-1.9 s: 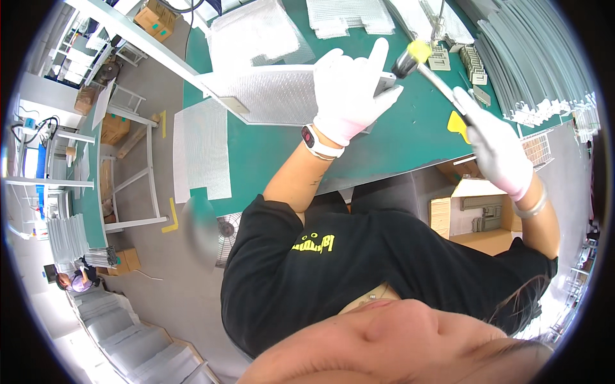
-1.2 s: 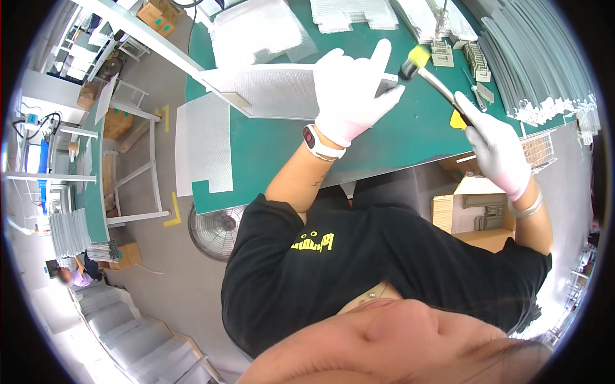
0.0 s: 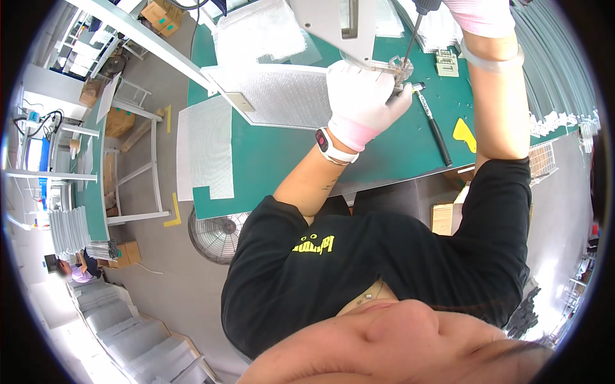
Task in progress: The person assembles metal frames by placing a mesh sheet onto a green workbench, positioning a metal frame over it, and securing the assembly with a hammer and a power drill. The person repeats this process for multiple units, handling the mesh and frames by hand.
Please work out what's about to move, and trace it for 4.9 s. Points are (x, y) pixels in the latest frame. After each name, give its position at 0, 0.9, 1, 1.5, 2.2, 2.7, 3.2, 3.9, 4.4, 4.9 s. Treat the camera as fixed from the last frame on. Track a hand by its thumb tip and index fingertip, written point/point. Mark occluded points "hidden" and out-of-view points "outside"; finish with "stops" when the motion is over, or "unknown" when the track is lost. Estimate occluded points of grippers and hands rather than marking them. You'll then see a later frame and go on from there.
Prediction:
framed metal mesh filter: (298, 96) (293, 111) (291, 118) (302, 130) (344, 187) (394, 209) (402, 208) (410, 208) (376, 193) (511, 129)
orange power drill with grey screw feeder: (384, 14) (334, 24) (359, 41) (416, 25) (373, 65) (387, 96) (392, 105) (405, 106) (501, 23) outside
left hand: (404, 84)/(400, 74) (390, 95)/(389, 75) (391, 99)/(391, 79) (373, 180)/(360, 173) (311, 162)/(303, 154) (387, 196)/(382, 172) (392, 201)/(395, 179) (388, 193)/(386, 175) (361, 168)/(353, 158) (266, 150)/(243, 133)

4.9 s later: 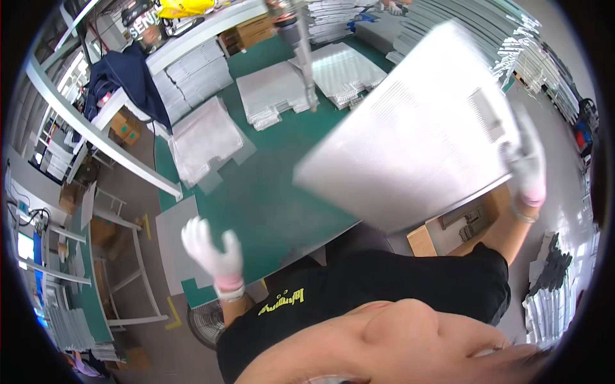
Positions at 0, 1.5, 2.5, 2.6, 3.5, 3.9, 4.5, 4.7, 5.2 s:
notched metal mesh sheet: (178, 248) (258, 208) (257, 203) (242, 208) (242, 208) (242, 208) (242, 208) hidden hidden
notched metal mesh sheet: (207, 142) (207, 142) (197, 150) (235, 179) (279, 185) (277, 196) (272, 213) stops
left hand: (227, 235)/(205, 224) (284, 229)/(273, 215) (180, 187)/(176, 178) (208, 235)/(205, 223) (226, 238)/(250, 219) (242, 260)/(260, 244) (271, 251)/(237, 244) stops
right hand: (506, 145)/(510, 110) (302, 209)/(286, 201) (302, 191)/(290, 184) (304, 175)/(290, 165) (328, 185)/(329, 153) (324, 193)/(324, 161) (314, 205)/(310, 173) (311, 206)/(306, 177) (312, 209)/(306, 187)

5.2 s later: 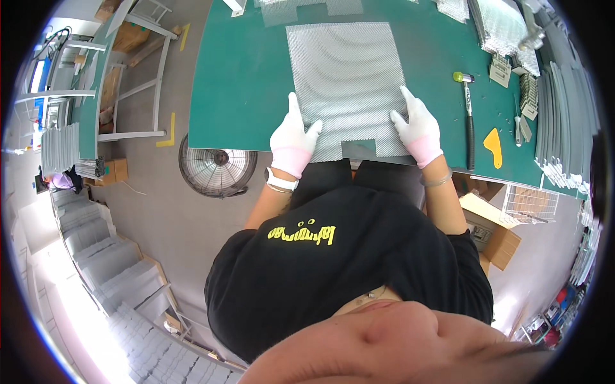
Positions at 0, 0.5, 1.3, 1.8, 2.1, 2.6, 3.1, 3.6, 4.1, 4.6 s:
left hand: (320, 125)/(290, 95) (317, 125)/(303, 92) (319, 125)/(311, 94) (319, 125)/(311, 93) (319, 124)/(311, 93) (319, 125)/(310, 94) (318, 123)/(308, 93) (319, 122)/(310, 92) (319, 121)/(310, 90) (317, 109)/(308, 86)
right hand: (394, 113)/(404, 86) (409, 80)/(414, 65) outside outside outside outside outside outside outside (462, 20)/outside

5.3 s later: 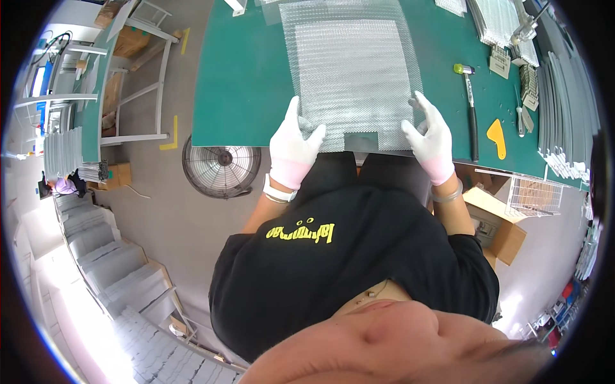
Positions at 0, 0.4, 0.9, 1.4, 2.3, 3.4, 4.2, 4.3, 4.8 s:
notched fine metal mesh sheet: hidden hidden hidden hidden outside (374, 58) (353, 72) stops
left hand: (320, 128)/(292, 97) (324, 130)/(293, 102) (324, 133)/(294, 105) (323, 131)/(293, 102) (272, 4)/outside (272, 71)/(270, 48) (319, 110)/(297, 87) stops
right hand: (408, 123)/(419, 93) (400, 125)/(410, 100) (398, 129)/(406, 103) (401, 128)/(408, 103) (368, 144)/(381, 108) (450, 107)/(444, 76) (394, 100)/(422, 68) (392, 101)/(416, 70) (391, 102)/(407, 78)

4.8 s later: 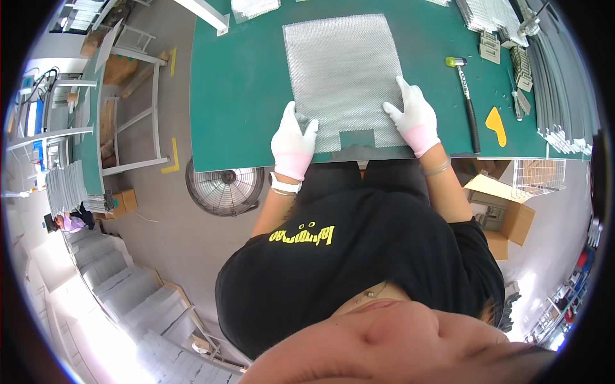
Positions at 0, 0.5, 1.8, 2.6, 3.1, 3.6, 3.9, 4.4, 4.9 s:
notched coarse metal mesh sheet: hidden hidden (353, 40) (352, 75) (355, 73) (356, 99) stops
grey plastic latch: hidden hidden hidden (492, 51) (491, 47) (494, 49) (372, 191) (369, 169) (365, 171)
left hand: (315, 123)/(292, 103) (311, 121)/(286, 99) (310, 101)/(292, 77) (331, 115)/(310, 91) (330, 117)/(329, 88) (349, 191)/(354, 186) (342, 161)/(351, 161) (345, 162)/(353, 160) (356, 166)/(363, 167)
right hand: (387, 105)/(400, 78) (394, 100)/(402, 80) (417, 103)/(445, 60) (398, 115)/(408, 86) (478, 57)/(483, 42) (488, 59)/(490, 53) (375, 187)/(376, 183) (372, 162)/(368, 173) (387, 158)/(377, 162)

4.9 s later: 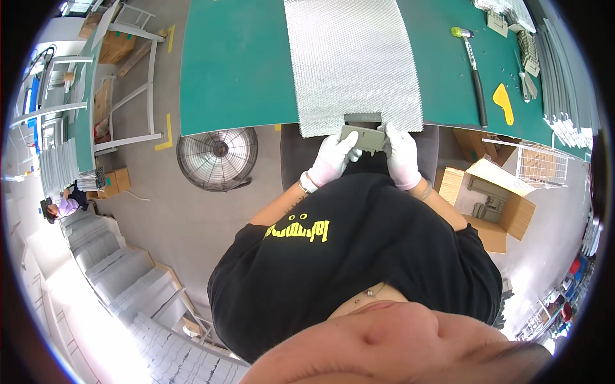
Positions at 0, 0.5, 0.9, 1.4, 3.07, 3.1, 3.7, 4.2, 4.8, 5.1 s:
notched coarse metal mesh sheet: (354, 60) (355, 61) (372, 84) (374, 87) (375, 45) (375, 45) (375, 45) (375, 45) (375, 45) (356, 54)
grey plastic latch: (363, 138) (367, 131) (409, 149) (410, 149) (381, 97) (381, 97) (381, 97) (381, 97) (381, 97) (341, 110)
long bendable metal frame strip: hidden hidden hidden hidden (496, 153) (496, 155) (486, 147) (435, 205) (418, 187) (417, 191)
left hand: (353, 134)/(360, 136) (356, 153)/(364, 141) (406, 127)/(416, 93) (404, 135)/(415, 102) (439, 163)/(449, 161) (446, 157)/(456, 154) (404, 141)/(421, 116) (244, 75)/(278, 79) (343, 105)/(318, 69) (384, 128)/(392, 127)
right hand: (387, 126)/(376, 132) (368, 132)/(356, 133) (415, 136)/(402, 132) (409, 135)/(399, 133) (445, 171)/(425, 160) (427, 181)/(405, 158) (464, 133)/(447, 126) (575, 184)/(569, 181) (452, 40)/(444, 43) (415, 100)/(411, 108)

